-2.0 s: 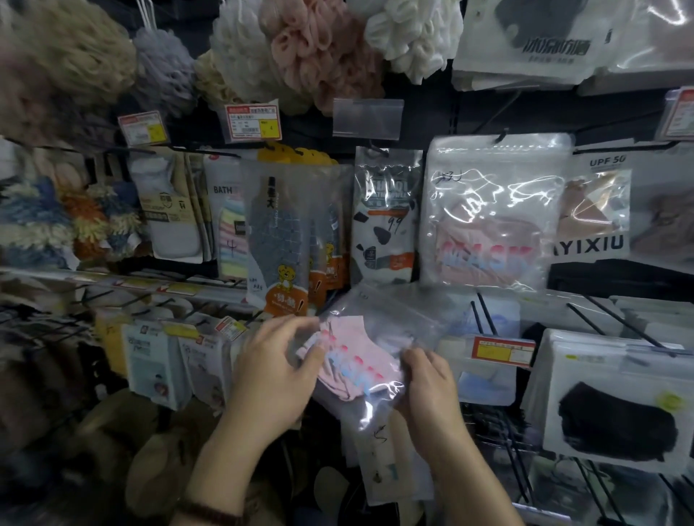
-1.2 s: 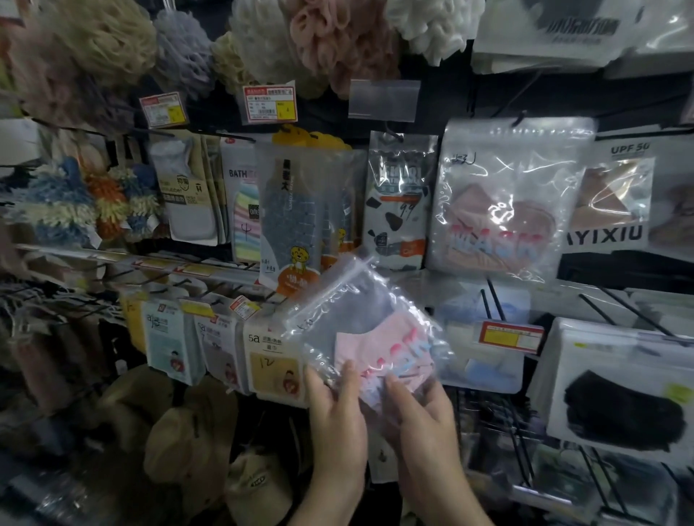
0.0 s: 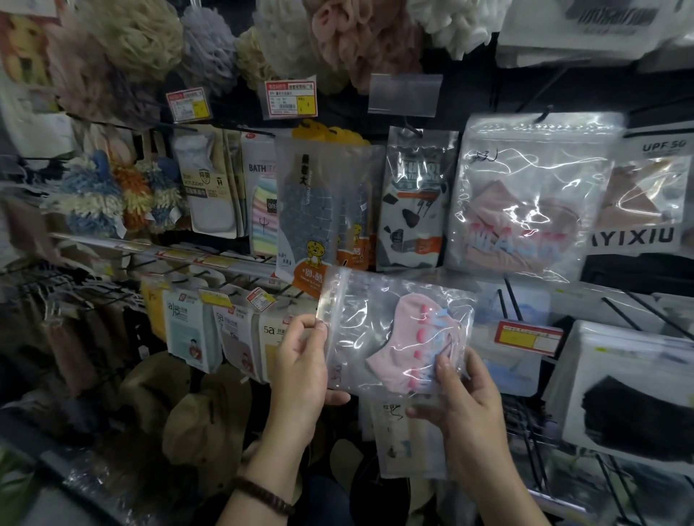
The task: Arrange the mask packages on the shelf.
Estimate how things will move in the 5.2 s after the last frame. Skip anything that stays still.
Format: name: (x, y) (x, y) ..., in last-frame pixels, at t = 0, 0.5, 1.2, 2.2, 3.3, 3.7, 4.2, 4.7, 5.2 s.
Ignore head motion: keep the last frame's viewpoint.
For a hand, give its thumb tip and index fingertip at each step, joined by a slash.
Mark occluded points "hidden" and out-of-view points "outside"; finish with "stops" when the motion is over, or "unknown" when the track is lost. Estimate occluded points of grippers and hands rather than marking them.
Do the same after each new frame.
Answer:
clear package with pink mask: (397, 335) (393, 338) (448, 284) (530, 207) (535, 198) stops
clear package with dark grey mask: hidden hidden hidden hidden (412, 284) (406, 283) (420, 299) (377, 361) (362, 387)
left hand: (322, 323)/(334, 330) (314, 325)/(328, 339) (417, 204)/(416, 217) (530, 105)/(530, 116) (368, 311)/(405, 289) (367, 308)/(403, 284) (372, 329)/(391, 287) (360, 357)/(348, 312) (332, 365)/(339, 359)
right hand: (438, 361)/(432, 348) (434, 363)/(427, 356) (456, 208)/(465, 194) (576, 106)/(577, 117) (424, 326)/(434, 321) (432, 297)/(425, 308) (429, 317)/(409, 323) (413, 358)/(421, 367) (411, 335)/(391, 350)

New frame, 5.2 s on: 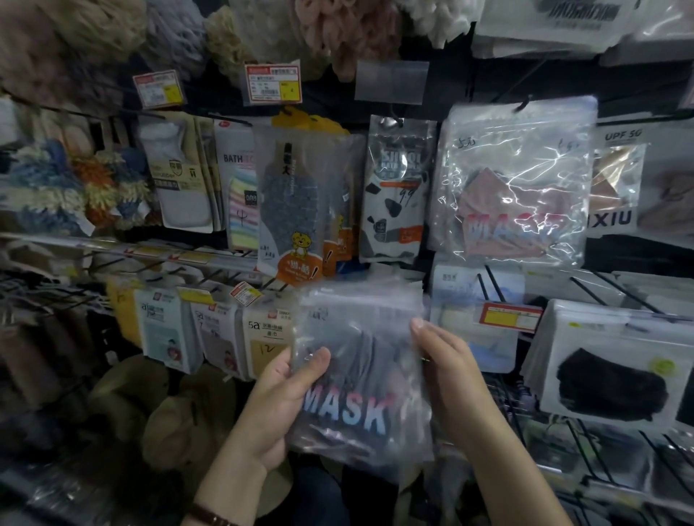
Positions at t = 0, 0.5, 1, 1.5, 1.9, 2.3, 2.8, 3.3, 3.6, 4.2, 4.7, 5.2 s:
clear package with dark grey mask: (358, 374) (384, 334) (408, 347) (401, 343) (405, 338) (409, 327) (472, 280) (533, 193) (531, 187) (522, 197) (511, 189) (499, 186)
left hand: (327, 355)/(332, 349) (358, 349)/(346, 333) (343, 334)/(353, 324) (325, 338)/(341, 343) (328, 326)/(342, 343) (330, 294)/(342, 315) (439, 184)/(430, 198) (509, 90)/(511, 108) (510, 87)/(512, 103) (501, 100)/(503, 117) (502, 165)/(496, 122) (500, 210)/(485, 154)
right hand: (404, 321)/(385, 337) (408, 365)/(412, 351) (455, 343)/(453, 322) (447, 369)/(443, 347) (445, 361)/(443, 342) (462, 345)/(479, 322) (478, 183)/(477, 198) (576, 91)/(570, 117) (570, 89)/(562, 116) (564, 104)/(569, 128) (544, 163)/(586, 108) (506, 214)/(535, 153)

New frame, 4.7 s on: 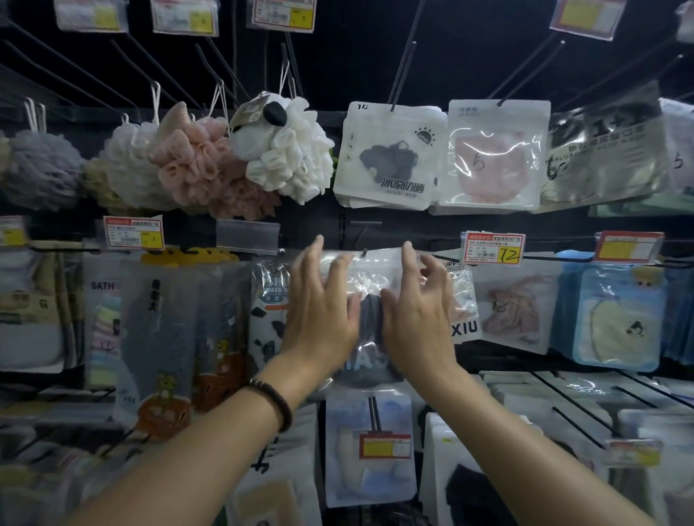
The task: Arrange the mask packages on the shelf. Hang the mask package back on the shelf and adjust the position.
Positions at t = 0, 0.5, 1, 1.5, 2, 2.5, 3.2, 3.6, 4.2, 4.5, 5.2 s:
clear package with dark grey mask: (367, 320) (361, 315) (361, 306) (360, 312) stops
white packages with black mask: (477, 477) (477, 477) (477, 477) (477, 477) (477, 477) (483, 476) (462, 441) (460, 436) (462, 442) stops
white packages with dusty pink mask: hidden hidden hidden outside outside outside outside outside outside (687, 489) (676, 486)
left hand: (356, 301)/(346, 266) (365, 336)/(348, 286) (367, 319)/(350, 277) (390, 386)/(387, 348) outside outside/(477, 478) (455, 499)/(457, 433) (459, 495)/(453, 433) outside outside/(685, 520) outside
right hand: (389, 297)/(410, 256) (369, 340)/(384, 286) (368, 326)/(381, 277) (415, 367)/(417, 316) outside/(533, 487) outside/(524, 476) (496, 499)/(488, 432) (500, 493)/(489, 430) outside/(653, 518) outside outside

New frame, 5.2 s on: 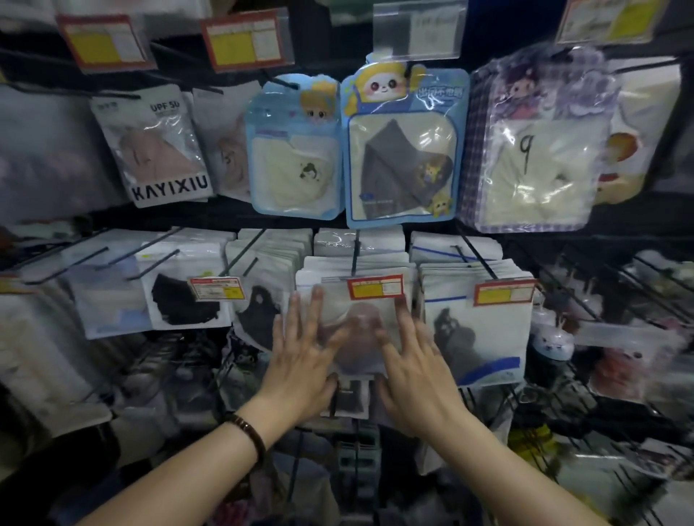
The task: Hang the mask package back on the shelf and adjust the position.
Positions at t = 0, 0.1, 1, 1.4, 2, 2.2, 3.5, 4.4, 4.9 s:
white packages with dusty pink mask: (354, 323) (356, 322) (356, 305) (355, 307) (358, 314) stops
blue-striped white packages with grey mask: (475, 331) (475, 331) (475, 331) (475, 331) (471, 330) (467, 329) (457, 299) (458, 307) (458, 307)
left hand: (336, 374)/(352, 308) (340, 368)/(354, 303) (339, 336)/(347, 283) (335, 349)/(350, 301) (426, 403)/(461, 354) (425, 388)/(459, 337) (431, 384)/(444, 349) (350, 235)/(374, 147) (355, 209)/(372, 137)
right hand: (376, 375)/(379, 314) (374, 365)/(379, 305) (363, 337)/(372, 312) (367, 341)/(375, 317) (498, 400)/(488, 350) (507, 394)/(490, 329) (455, 359)/(445, 317) (450, 209)/(441, 154) (428, 195)/(419, 128)

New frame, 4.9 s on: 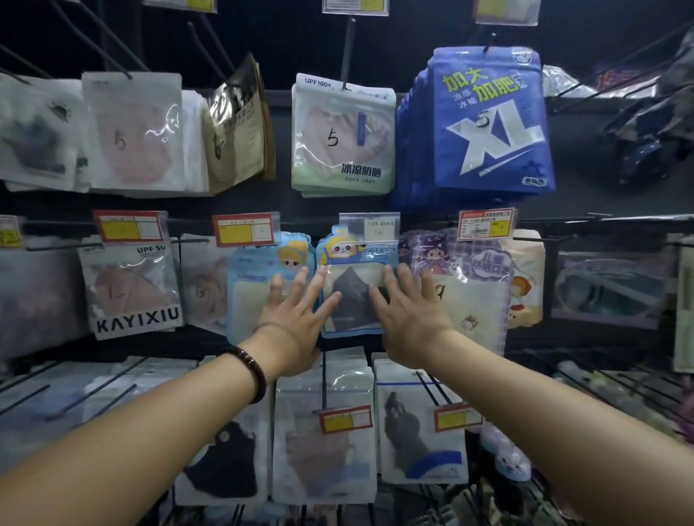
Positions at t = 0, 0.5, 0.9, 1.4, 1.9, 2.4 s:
purple checkered mask packages: (464, 293) (464, 293) (459, 293) (443, 289) (429, 285) (436, 283)
left hand: (324, 340)/(337, 281) (336, 346)/(346, 282) (425, 370)/(454, 304) (410, 350)/(433, 296) (401, 335)/(419, 290) (410, 336)/(407, 305)
right hand: (385, 327)/(374, 275) (393, 333)/(378, 280) (479, 355)/(473, 306) (473, 341)/(467, 286) (453, 326)/(451, 281) (422, 313)/(429, 287)

